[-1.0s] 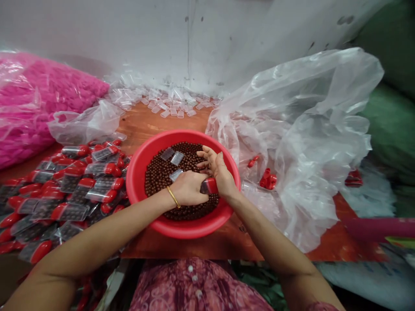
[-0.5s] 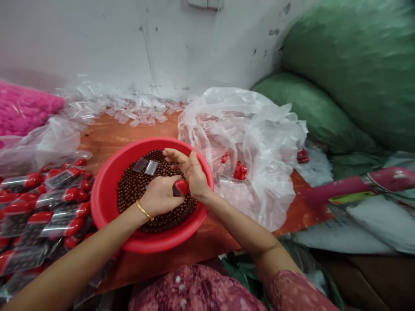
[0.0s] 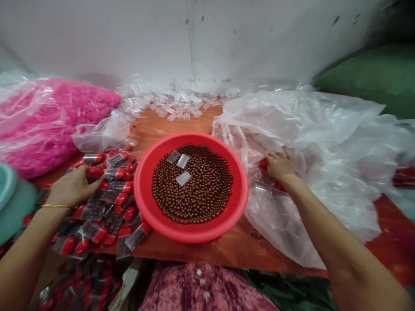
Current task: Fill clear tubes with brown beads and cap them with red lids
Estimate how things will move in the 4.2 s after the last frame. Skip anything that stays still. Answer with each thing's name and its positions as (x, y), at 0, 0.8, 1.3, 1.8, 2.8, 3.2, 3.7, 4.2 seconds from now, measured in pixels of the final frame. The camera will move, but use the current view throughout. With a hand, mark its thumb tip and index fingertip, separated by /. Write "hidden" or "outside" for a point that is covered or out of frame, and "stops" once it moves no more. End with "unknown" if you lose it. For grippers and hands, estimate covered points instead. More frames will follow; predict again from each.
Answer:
clear plastic tube: (184, 178) (186, 182) hidden hidden (205, 168) (206, 178) (211, 180) (205, 174)
red lid: hidden (236, 175) (223, 177) (201, 161) (228, 160) (221, 173) (215, 169) (211, 167)
left hand: (100, 175)/(94, 171) (180, 182)/(183, 175) (195, 184)/(193, 189) unknown
right hand: (266, 163)/(264, 161) (232, 180)/(229, 176) (219, 183)/(218, 176) (198, 170)/(193, 165) (228, 165)/(225, 163) (212, 180)/(212, 169) (217, 172)/(217, 168) (222, 174)/(214, 165)

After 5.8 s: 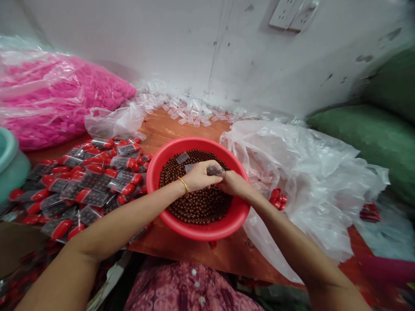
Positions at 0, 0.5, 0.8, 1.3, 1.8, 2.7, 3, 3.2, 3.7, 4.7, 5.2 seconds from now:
clear plastic tube: (215, 171) (215, 172) (217, 174) (218, 176) (217, 178) (214, 188) (140, 161) (108, 150) hidden hidden hidden
red lid: hidden (235, 169) (236, 168) (223, 170) (223, 174) (226, 189) (142, 157) (111, 145) hidden hidden hidden
clear plastic tube: (190, 168) (190, 168) (190, 168) (190, 168) (190, 168) (190, 168) (190, 168) (190, 168) (190, 168) (206, 168) (215, 169)
red lid: hidden hidden hidden hidden hidden hidden (281, 192) (280, 194) (284, 184) (245, 183) (250, 179)
left hand: (221, 179)/(220, 174) (221, 185)/(227, 174) (224, 186)/(224, 181) (220, 188)/(220, 182) (219, 189)/(219, 186) (215, 192)/(213, 191) unknown
right hand: (215, 180)/(215, 181) (219, 170)/(211, 170) (233, 166)/(222, 162) (225, 176)/(217, 162) (228, 176)/(217, 167) (246, 157)/(218, 151) (277, 188)/(281, 194) (273, 195)/(277, 201) (273, 181)/(274, 184) (239, 182)/(234, 183) (244, 179)/(238, 178)

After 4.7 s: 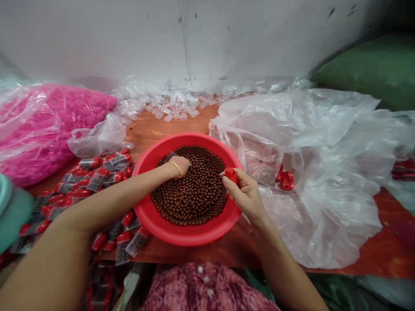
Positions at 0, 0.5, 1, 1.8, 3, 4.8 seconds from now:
clear plastic tube: (196, 165) (204, 164) (200, 177) (202, 177) (210, 186) (190, 172)
red lid: (230, 176) (235, 170) (224, 165) (210, 164) hidden (238, 180)
left hand: (188, 169)/(186, 170) (207, 171)/(209, 163) (204, 186)/(203, 182) (204, 185)/(203, 183) (209, 191)/(205, 189) (194, 177)/(191, 180)
right hand: (222, 177)/(220, 178) (227, 173)/(223, 171) (211, 173)/(215, 169) (212, 173)/(204, 161) (185, 217)/(164, 222) (220, 194)/(215, 192)

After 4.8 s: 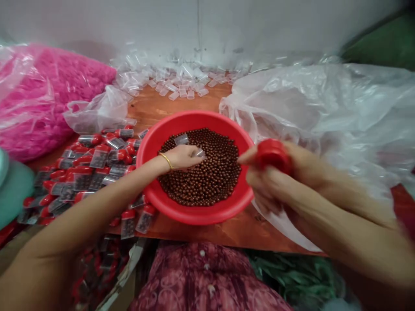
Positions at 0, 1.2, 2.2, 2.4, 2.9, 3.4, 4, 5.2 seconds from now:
clear plastic tube: (199, 154) (215, 153) (209, 147) (211, 151) (212, 157) (212, 161) (210, 164) (212, 166)
red lid: (274, 157) (247, 150) (238, 144) (231, 146) (219, 149) (218, 155) (215, 159) (219, 164)
left hand: (203, 159)/(199, 162) (219, 163)/(218, 153) (218, 157)/(216, 150) (223, 163)/(219, 154) (220, 165)/(219, 158) (216, 169)/(215, 165) (210, 172)/(209, 169) (213, 172)/(213, 169)
right hand: (249, 173)/(239, 172) (247, 150)/(243, 151) (227, 143)/(232, 152) (232, 137)/(226, 146) (223, 146)/(212, 145) (221, 152)/(211, 147) (214, 158)/(208, 148) (221, 177)/(214, 152)

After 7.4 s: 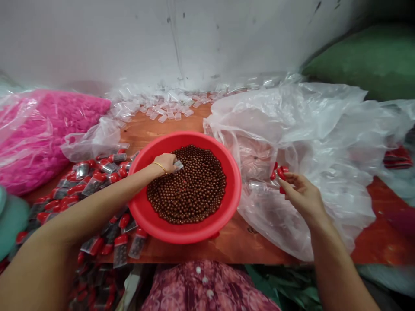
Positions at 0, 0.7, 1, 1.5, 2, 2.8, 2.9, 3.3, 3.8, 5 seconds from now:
clear plastic tube: (177, 165) (200, 157) (190, 161) (194, 182) (198, 163) (197, 182) (198, 183) (196, 179) (193, 184) (196, 189)
red lid: (282, 174) (290, 175) (255, 171) (261, 196) (245, 185) (206, 172) (205, 173) (204, 172) (198, 181) (202, 188)
red lid: (283, 189) (275, 188) (246, 181) (237, 190) hidden hidden hidden hidden hidden hidden
left hand: (179, 167)/(175, 166) (207, 163)/(203, 157) (192, 168)/(193, 161) (197, 185)/(196, 187) (204, 170)/(202, 160) (206, 193)/(208, 180) (206, 193)/(208, 180) (204, 186)/(201, 185) (195, 191)/(192, 190) (197, 197)/(196, 195)
right hand: (278, 178)/(281, 176) (278, 181)/(277, 178) (246, 179)/(248, 176) (244, 191)/(249, 188) (252, 190)/(253, 189) (209, 179)/(202, 168) (209, 178)/(201, 169) (211, 180)/(202, 166) (203, 193)/(191, 175) (207, 200)/(198, 177)

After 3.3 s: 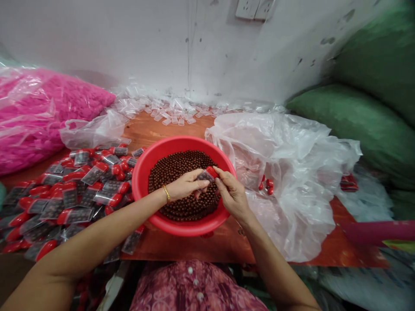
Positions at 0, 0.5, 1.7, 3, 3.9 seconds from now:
clear plastic tube: (205, 177) (199, 182) (202, 187) (202, 187) (197, 187)
red lid: (212, 172) (205, 180) (209, 186) (208, 184) (201, 184)
left hand: (214, 183)/(207, 184) (199, 189)/(197, 188) (201, 194)/(201, 192) (206, 190)/(206, 188) (197, 189)/(197, 187)
right hand: (217, 180)/(210, 166) (209, 190)/(202, 173) (212, 197)/(210, 174) (212, 191)/(200, 170) (202, 196)/(198, 177)

